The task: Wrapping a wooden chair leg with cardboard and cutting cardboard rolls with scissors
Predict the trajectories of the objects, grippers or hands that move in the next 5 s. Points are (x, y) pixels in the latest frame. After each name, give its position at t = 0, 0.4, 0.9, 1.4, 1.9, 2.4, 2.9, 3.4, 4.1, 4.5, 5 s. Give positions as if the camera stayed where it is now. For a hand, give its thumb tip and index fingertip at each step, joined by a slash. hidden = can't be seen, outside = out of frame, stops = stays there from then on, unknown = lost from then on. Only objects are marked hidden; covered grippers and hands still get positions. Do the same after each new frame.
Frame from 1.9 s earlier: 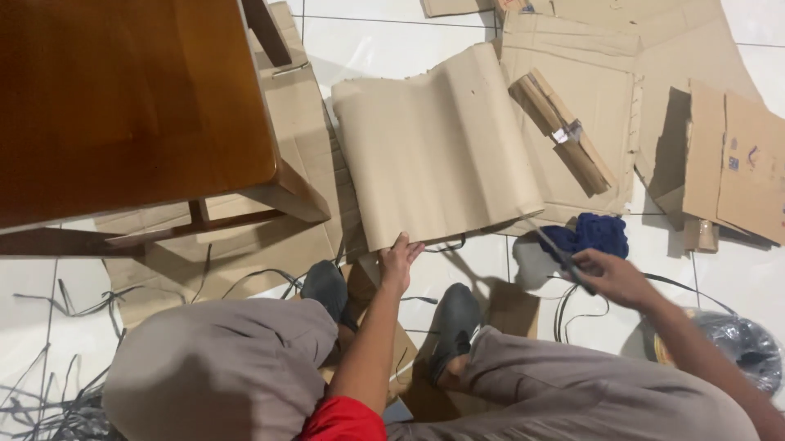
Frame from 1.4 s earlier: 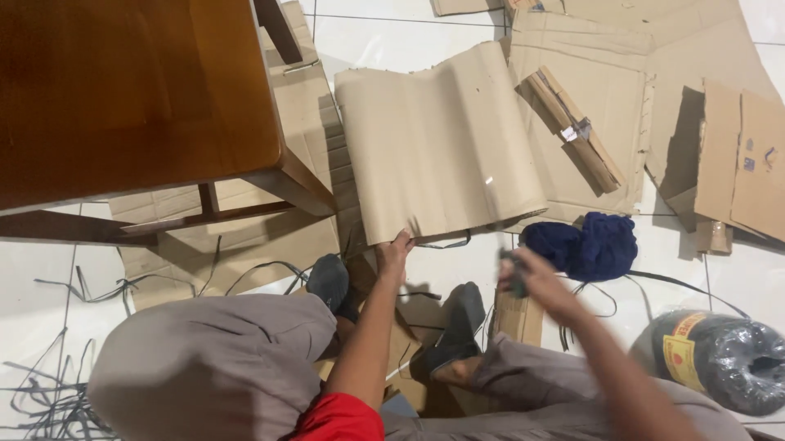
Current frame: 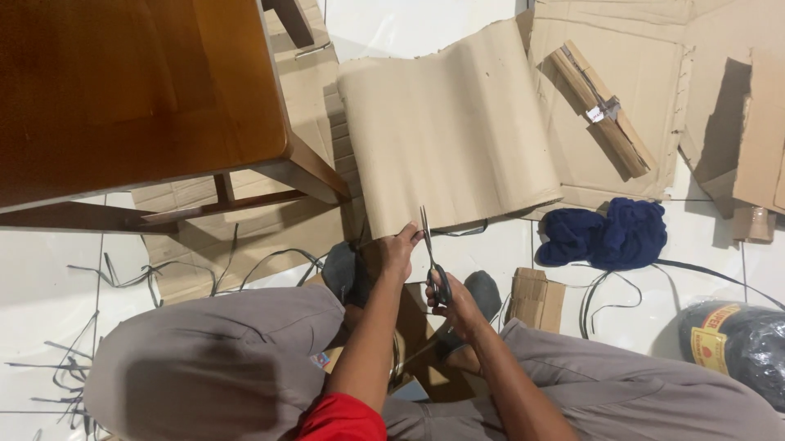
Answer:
black-handled scissors: (433, 261) (434, 258) (435, 257) (434, 256) (433, 258) (433, 255) (430, 251) (426, 236) (423, 227) (420, 217) (417, 210)
left hand: (415, 224)/(408, 218) (415, 224)/(409, 220) (413, 223)/(411, 229) stops
right hand: (433, 270)/(427, 281) (435, 268)/(429, 278) (436, 267)/(430, 277) (434, 266)/(430, 277) (433, 268)/(430, 279) (433, 263)/(429, 275) (430, 262)/(428, 273) (428, 245)/(426, 259) (421, 235)/(425, 250) (419, 228)/(424, 241) (416, 217)/(427, 227)

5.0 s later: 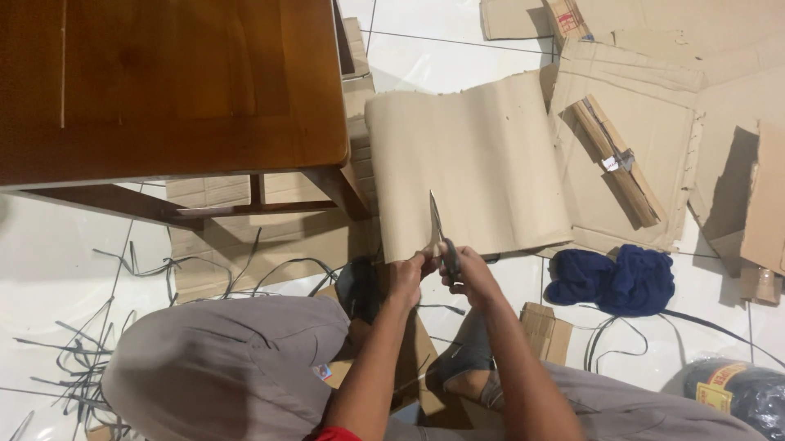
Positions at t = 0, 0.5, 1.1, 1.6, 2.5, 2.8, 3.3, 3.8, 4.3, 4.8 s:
black-handled scissors: (440, 235) (435, 227) (435, 215) (441, 206) (446, 182) (442, 182) (444, 168) (449, 157) (446, 149) (448, 141)
large curled cardboard sheet: (469, 169) (462, 170) (464, 167) (469, 172) (477, 174) (477, 172) (479, 178) (487, 187) (492, 190) (501, 193)
left hand: (429, 250)/(432, 253) (431, 253)/(427, 254) (433, 253)/(431, 256) (439, 259)/(438, 268) (449, 274)/(448, 288) (446, 277)/(445, 287) (448, 290)/(452, 293) (451, 295)/(455, 301) (457, 303)/(459, 303) (459, 308)/(465, 313)
right hand: (440, 242)/(447, 253) (433, 233)/(437, 242) (432, 222)/(439, 229) (436, 211)/(444, 220) (437, 183)/(438, 186) (437, 191)/(441, 190) (445, 176)/(441, 181) (449, 165)/(447, 168) (449, 156)/(441, 163) (447, 144)/(444, 151)

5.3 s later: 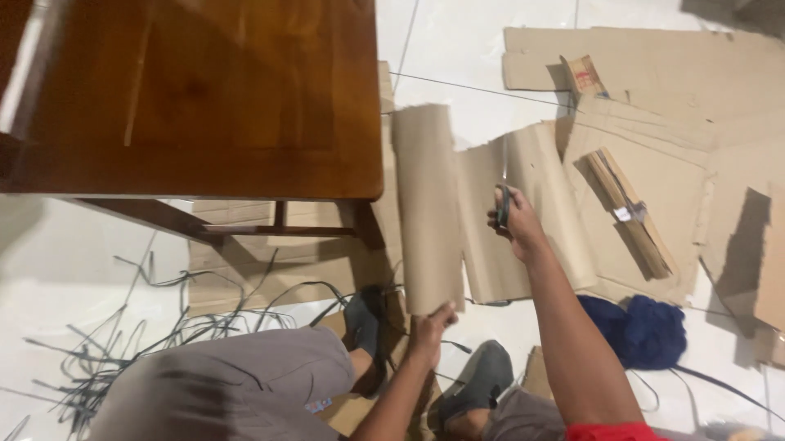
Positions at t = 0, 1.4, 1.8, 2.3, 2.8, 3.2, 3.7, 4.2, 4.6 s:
black-handled scissors: (505, 184) (521, 285) (518, 295) (524, 297) (520, 295) stops
large curled cardboard sheet: (530, 211) (514, 194) (508, 202) (507, 202) (504, 198) (505, 200) (499, 202) stops
curved cardboard strip: (428, 208) (458, 208) (464, 206) (455, 211) (454, 204) (460, 209) (455, 202) stops
left hand: (450, 306)/(452, 308) (464, 266)/(443, 261) (477, 259)/(448, 245) (458, 265)/(436, 254) (451, 262)/(442, 245) (466, 258)/(447, 245) (460, 264)/(436, 240) (462, 272)/(437, 236) (457, 269)/(435, 233)
right hand: (500, 191)/(496, 191) (508, 277)/(523, 286) (509, 284)/(517, 289) (518, 285)/(522, 291) (520, 282)/(522, 287) (519, 283)/(521, 289) (508, 287)/(516, 293) stops

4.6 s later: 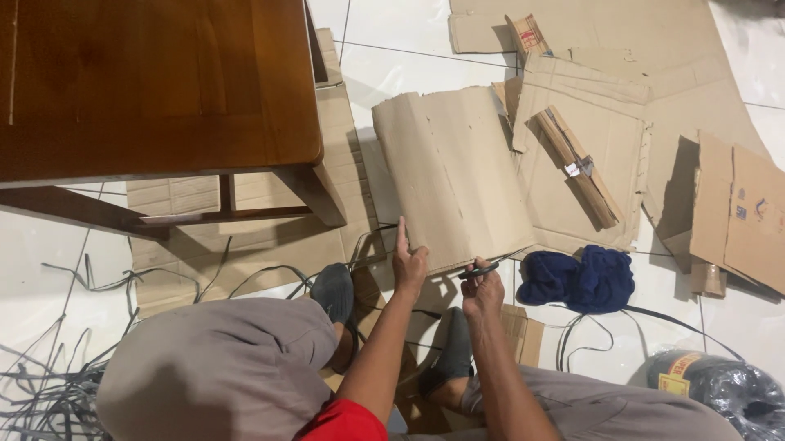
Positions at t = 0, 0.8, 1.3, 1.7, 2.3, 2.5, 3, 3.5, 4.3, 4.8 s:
black-handled scissors: (485, 269) (482, 283) (490, 318) (479, 301) (474, 289) (472, 290) (472, 290) (470, 287) (466, 281) (470, 280)
curved cardboard strip: (418, 184) (412, 184) (410, 182) (412, 179) (411, 179) (412, 179) (412, 181) (413, 179) (410, 184) (378, 193)
left hand: (425, 249)/(401, 215) (419, 250)/(397, 214) (413, 248)/(396, 214) (413, 247)/(397, 214) (416, 247)/(392, 212) (416, 247)/(392, 213) (416, 246)/(393, 213) (417, 247)/(394, 213) (409, 243)/(403, 242) (373, 244)/(357, 237)
right hand: (476, 260)/(486, 264) (481, 270)/(494, 276) (489, 331)/(482, 320) (484, 319)/(475, 308) (474, 302)/(468, 298) (474, 303)/(467, 298) (475, 303)/(468, 298) (473, 298)/(464, 291) (467, 293)/(462, 290) (469, 292)/(466, 286)

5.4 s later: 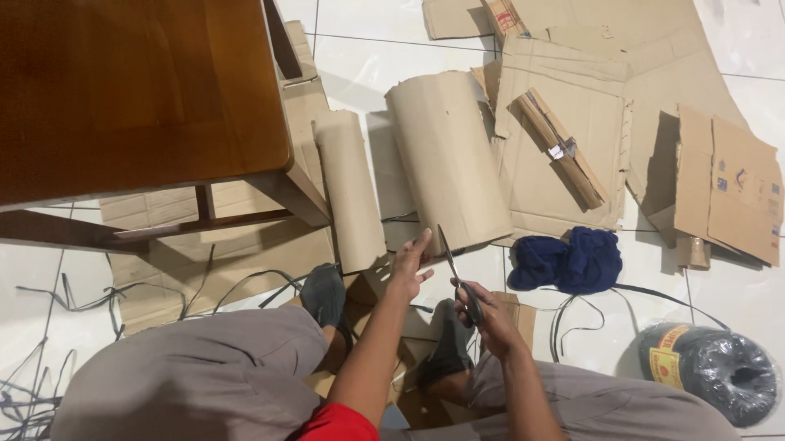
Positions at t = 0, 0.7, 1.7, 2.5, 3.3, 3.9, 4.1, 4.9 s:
black-handled scissors: (456, 277) (452, 275) (444, 270) (437, 254) (428, 246) (426, 239) (426, 236) (424, 219)
large curled cardboard sheet: (449, 162) (434, 164) (428, 166) stops
left hand: (430, 229)/(419, 239) (427, 242)/(407, 241) (420, 242)/(405, 236) (420, 248)/(406, 241) (417, 246)/(396, 236) (414, 254)/(397, 246) (413, 251)/(398, 242) (416, 251)/(391, 240)
right hand: (461, 290)/(454, 282) (452, 291)/(449, 281) (444, 284)/(440, 274) (438, 263)/(436, 265) (425, 257)/(436, 258) (418, 244)/(430, 249) (422, 244)/(428, 248) (417, 231)/(424, 232)

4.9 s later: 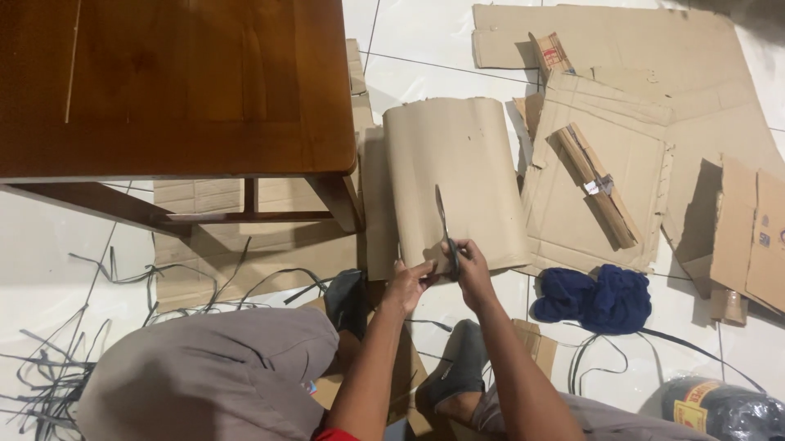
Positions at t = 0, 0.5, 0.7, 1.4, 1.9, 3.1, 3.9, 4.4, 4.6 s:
black-handled scissors: (446, 234) (449, 221) (448, 214) (450, 207) (456, 197) (476, 159) (483, 156) (504, 156) (506, 178)
large curled cardboard sheet: (455, 185) (461, 183) (459, 184) (463, 187) (470, 188) (493, 196) (506, 197) stops
curved cardboard strip: hidden hidden hidden hidden hidden (450, 209) (454, 215) (466, 225) (432, 200)
left hand: (435, 266)/(411, 254) (439, 271)/(423, 259) (443, 272)/(429, 257) (445, 276)/(433, 263) (453, 283)/(442, 266) (465, 300)/(458, 283) (464, 307)/(458, 290) (461, 319)/(457, 303) (441, 288)/(432, 274)
right hand: (439, 244)/(446, 246) (441, 230)/(449, 232) (444, 224)/(451, 225) (442, 216)/(451, 216) (446, 205)/(455, 206) (467, 168)/(476, 171) (473, 166)/(485, 165) (494, 162)/(504, 164) (498, 178)/(505, 183)

